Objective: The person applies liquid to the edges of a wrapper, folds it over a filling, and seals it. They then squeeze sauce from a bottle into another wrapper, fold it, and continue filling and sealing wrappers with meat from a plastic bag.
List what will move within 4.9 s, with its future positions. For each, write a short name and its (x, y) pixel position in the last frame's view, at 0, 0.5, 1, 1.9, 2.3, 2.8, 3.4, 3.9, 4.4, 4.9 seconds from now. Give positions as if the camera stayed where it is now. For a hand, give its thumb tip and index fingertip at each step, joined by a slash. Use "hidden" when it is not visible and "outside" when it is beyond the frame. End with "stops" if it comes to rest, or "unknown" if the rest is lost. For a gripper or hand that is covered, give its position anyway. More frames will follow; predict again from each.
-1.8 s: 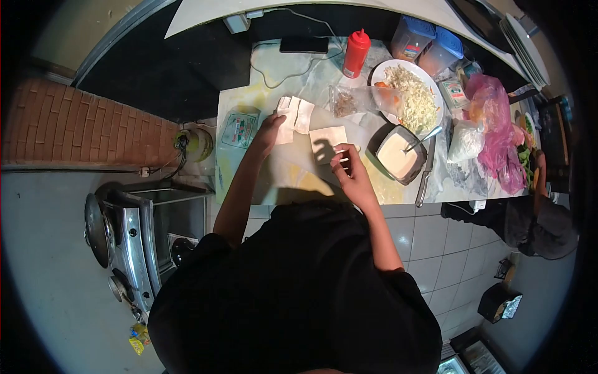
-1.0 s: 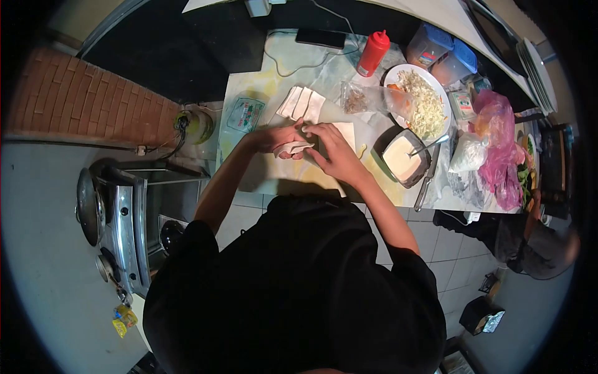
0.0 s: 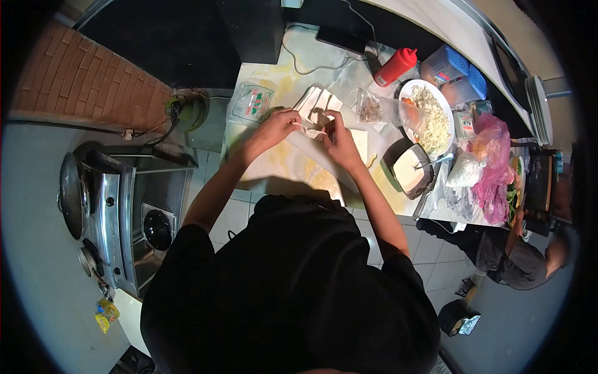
left hand: (298, 128)/(297, 124) (297, 118)/(300, 110) (288, 141)/(285, 123) (246, 134)/(237, 126) (230, 112)/(219, 106) (251, 101)/(243, 93) (303, 152)/(298, 140) (330, 134)/(329, 126) (344, 89)/(367, 96) (356, 74)/(380, 76)
right hand: (322, 137)/(325, 115) (324, 132)/(327, 114) (369, 153)/(376, 142) (392, 185)/(392, 173) (367, 150)/(368, 138) (391, 148)/(382, 135) (370, 145)/(376, 145) (393, 117)/(397, 121) (423, 143)/(405, 112) (416, 169)/(405, 142)

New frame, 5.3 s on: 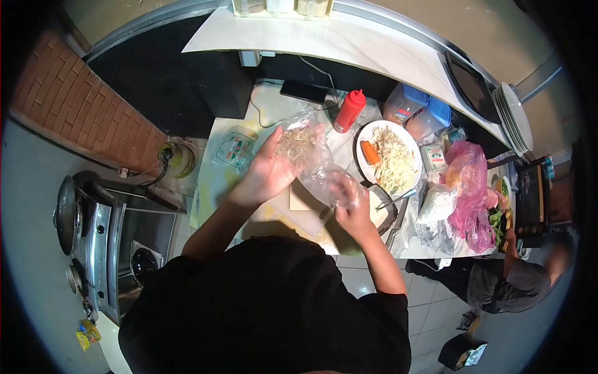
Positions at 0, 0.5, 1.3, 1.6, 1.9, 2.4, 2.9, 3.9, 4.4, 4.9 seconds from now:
clear plastic bag of meat: (311, 156) (315, 154) (314, 168) (314, 174) (310, 179) (307, 179) (308, 182) (326, 166) (340, 150) (337, 158)
lump of meat filling: hidden hidden hidden hidden hidden hidden hidden (349, 184) (364, 177) (379, 175)
left hand: (281, 126)/(314, 123) (293, 147)/(308, 136) (298, 159)/(305, 149) (292, 155)/(300, 155) (283, 149)/(286, 152) (286, 159)/(280, 163) (287, 161)/(282, 162) (294, 152)/(295, 147) (317, 133)/(319, 131) (309, 140)/(308, 141)
right hand: (331, 194)/(328, 171) (337, 193)/(322, 151) (329, 182)/(324, 159) (321, 189)/(312, 163) (312, 200)/(303, 166) (311, 197)/(303, 164) (312, 196)/(301, 166) (340, 187)/(339, 178) (361, 179)/(356, 167) (380, 179)/(380, 164)

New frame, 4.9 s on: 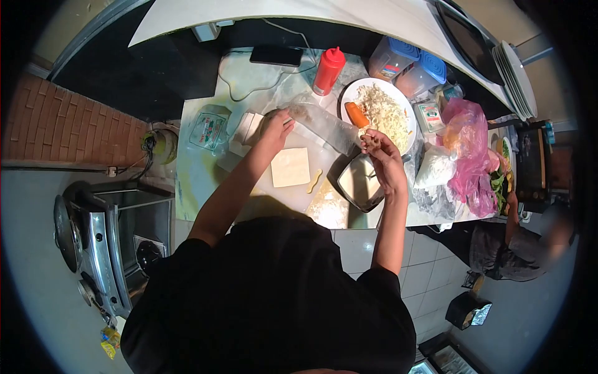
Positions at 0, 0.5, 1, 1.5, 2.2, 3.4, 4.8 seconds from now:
lump of meat filling: (368, 143) (303, 165) (289, 166) stops
left hand: (285, 108)/(286, 109) (267, 153)/(268, 149) (263, 169)/(266, 168) (264, 168)/(267, 170) (267, 171)/(265, 161) (273, 157)/(270, 152) (272, 165)/(278, 163)
right hand: (369, 148)/(368, 130) (303, 171)/(308, 162) (295, 169)/(291, 156) (292, 175)/(291, 163) (305, 164)/(305, 153) (307, 154)/(304, 147) (293, 159)/(299, 152)

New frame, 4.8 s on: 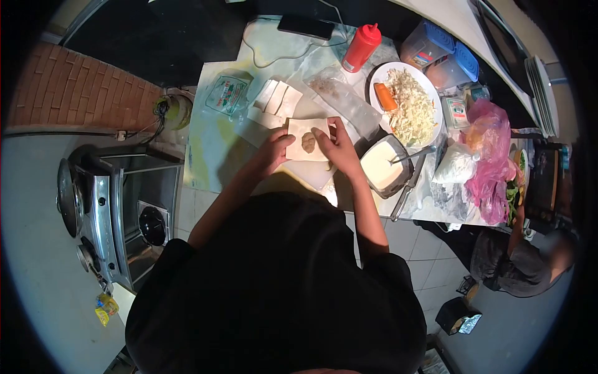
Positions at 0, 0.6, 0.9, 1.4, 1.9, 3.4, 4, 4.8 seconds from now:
flat square wrapper: (308, 140) (271, 149) (273, 142) (284, 127) (283, 124) (283, 118) (269, 127) (273, 126)
lump of meat filling: (308, 142) (271, 152) (274, 144) (284, 131) (284, 130) (283, 120) (272, 129) (275, 129)
left hand: (293, 136)/(299, 135) (254, 140)/(285, 124) (283, 155)/(273, 127) (256, 105)/(304, 99) (258, 103)/(303, 96) (247, 98)/(291, 89) (240, 107)/(277, 102) (251, 110)/(281, 106)
right hand: (317, 133)/(323, 125) (285, 153)/(296, 117) (292, 155)/(300, 130) (292, 149)/(296, 128) (291, 150)/(296, 127) (302, 147)/(309, 139) (433, 207)/(436, 190) (440, 182)/(450, 175)

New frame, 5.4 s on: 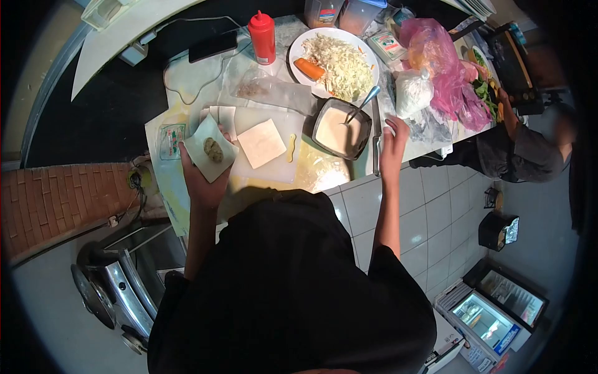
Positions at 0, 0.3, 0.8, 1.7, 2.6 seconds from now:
flat square wrapper: (210, 150) (213, 148) (212, 148) (230, 145) (277, 140)
lump of meat filling: (213, 150) (215, 150) (214, 150) (233, 146) (277, 144)
left hand: (187, 143)/(212, 126) (204, 146)/(211, 126) (176, 147)/(207, 124) (243, 151)/(222, 123) (237, 118)/(282, 111)
right hand: (385, 129)/(388, 117) (340, 143)/(337, 134) (331, 137)/(331, 133) (392, 119)/(363, 115) (305, 137)/(301, 116)

